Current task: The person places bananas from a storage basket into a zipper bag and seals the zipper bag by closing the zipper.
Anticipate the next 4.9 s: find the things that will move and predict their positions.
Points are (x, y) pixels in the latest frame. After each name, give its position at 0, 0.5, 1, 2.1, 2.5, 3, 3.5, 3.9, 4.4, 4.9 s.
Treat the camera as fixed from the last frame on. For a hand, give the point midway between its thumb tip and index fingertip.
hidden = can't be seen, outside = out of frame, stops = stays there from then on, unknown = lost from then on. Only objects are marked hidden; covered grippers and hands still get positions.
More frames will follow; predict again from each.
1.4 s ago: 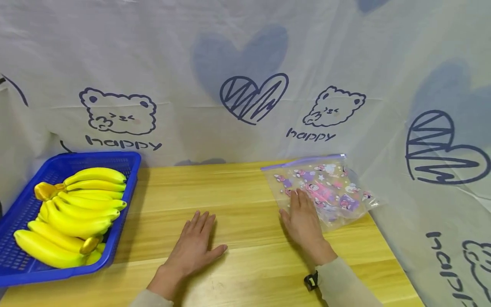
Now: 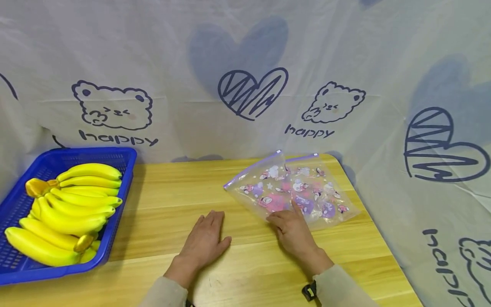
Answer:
clear patterned zipper bag with purple zip: (278, 189) (257, 198) (247, 202) (236, 207) (235, 209) stops
left hand: (225, 220) (223, 217) (217, 237) (212, 227) (210, 231) (206, 236) (207, 237) (203, 233) (193, 227) (182, 219)
right hand: (268, 218) (260, 217) (259, 213) (244, 222) (245, 222) (244, 223) (245, 225) (245, 225) (235, 221) (218, 220)

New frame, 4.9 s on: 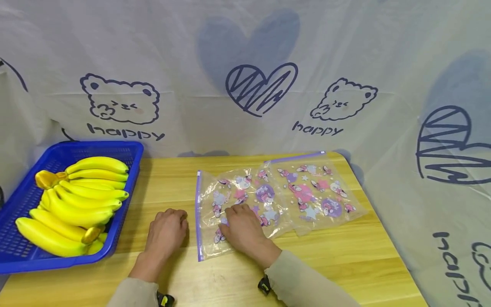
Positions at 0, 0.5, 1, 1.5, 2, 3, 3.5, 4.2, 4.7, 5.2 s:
clear patterned zipper bag with purple zip: (239, 209) (239, 210) (246, 209) (250, 206) (246, 201) (215, 192) (215, 210) (221, 204) (224, 204) (229, 206)
left hand: (187, 214) (194, 205) (203, 205) (211, 202) (212, 195) (200, 183) (188, 190) (198, 191) (195, 200) (187, 200)
right hand: (223, 216) (205, 222) (209, 219) (223, 210) (233, 198) (241, 182) (256, 195) (261, 182) (262, 187) (271, 185)

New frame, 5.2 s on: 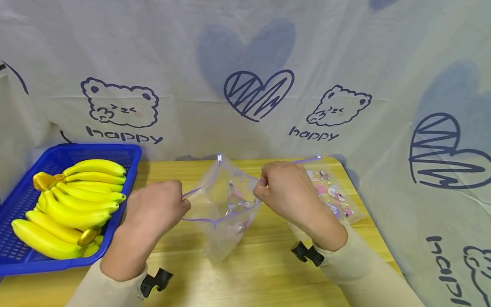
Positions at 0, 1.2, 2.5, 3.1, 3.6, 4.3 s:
left hand: (184, 202) (186, 187) (181, 183) (183, 178) (148, 181) (69, 202)
right hand: (267, 187) (258, 183) (252, 183) stops

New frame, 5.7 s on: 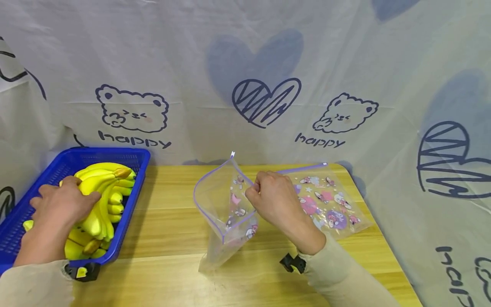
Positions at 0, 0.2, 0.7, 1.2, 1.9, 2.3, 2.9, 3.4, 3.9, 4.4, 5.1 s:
clear patterned zipper bag with purple zip: (226, 213) (226, 213) (227, 213) (228, 214) (225, 213) (222, 213) (221, 217) (216, 225) (211, 223) (222, 228) (230, 220)
bunch of yellow bananas: (94, 198) (94, 198) (97, 195) (97, 191) (105, 173) (127, 172) (177, 199) (185, 217) (188, 214) (199, 219) (202, 210)
left hand: (92, 186) (95, 184) (99, 185) (94, 182) (100, 169) (124, 170) (178, 187) (194, 204) (199, 199) (208, 207) (198, 178)
right hand: (256, 191) (256, 191) (256, 191) (257, 191) (253, 190) (246, 191) (242, 194) (235, 198) (220, 210) (221, 210) (219, 218)

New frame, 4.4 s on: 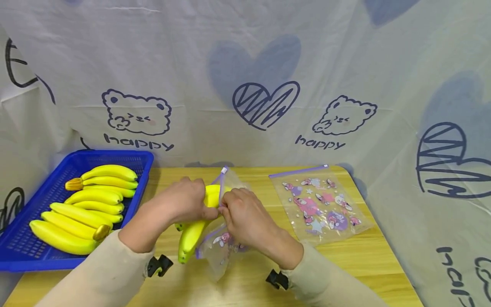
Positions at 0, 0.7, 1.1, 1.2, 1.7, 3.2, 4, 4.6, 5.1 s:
clear patterned zipper bag with purple zip: (222, 226) (229, 218) (233, 204) (235, 193) (233, 194) (238, 209) (232, 210) (234, 203) (230, 209)
bunch of yellow bananas: (199, 215) (202, 208) (206, 202) (210, 198) (211, 192) (239, 217) (232, 217) (231, 210) (233, 222)
left hand: (209, 206) (200, 178) (199, 175) (200, 174) (202, 174) (206, 198) (202, 190) (213, 163) (211, 163)
right hand: (221, 208) (219, 216) (219, 212) (221, 209) (221, 204) (257, 190) (258, 187) (255, 188) (255, 183)

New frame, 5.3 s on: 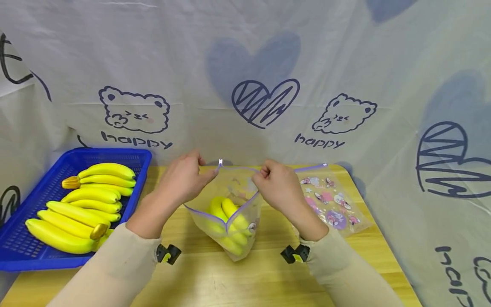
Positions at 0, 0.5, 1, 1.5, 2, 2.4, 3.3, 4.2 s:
bunch of yellow bananas: (229, 224) (229, 226) (232, 226) (229, 228) (225, 233) (223, 224) stops
left hand: (209, 169) (204, 192) (209, 178) (204, 181) (202, 185) (190, 177) (186, 176) (186, 176)
right hand: (259, 177) (257, 185) (266, 184) (270, 180) (264, 185) (264, 184) (266, 182) (260, 182)

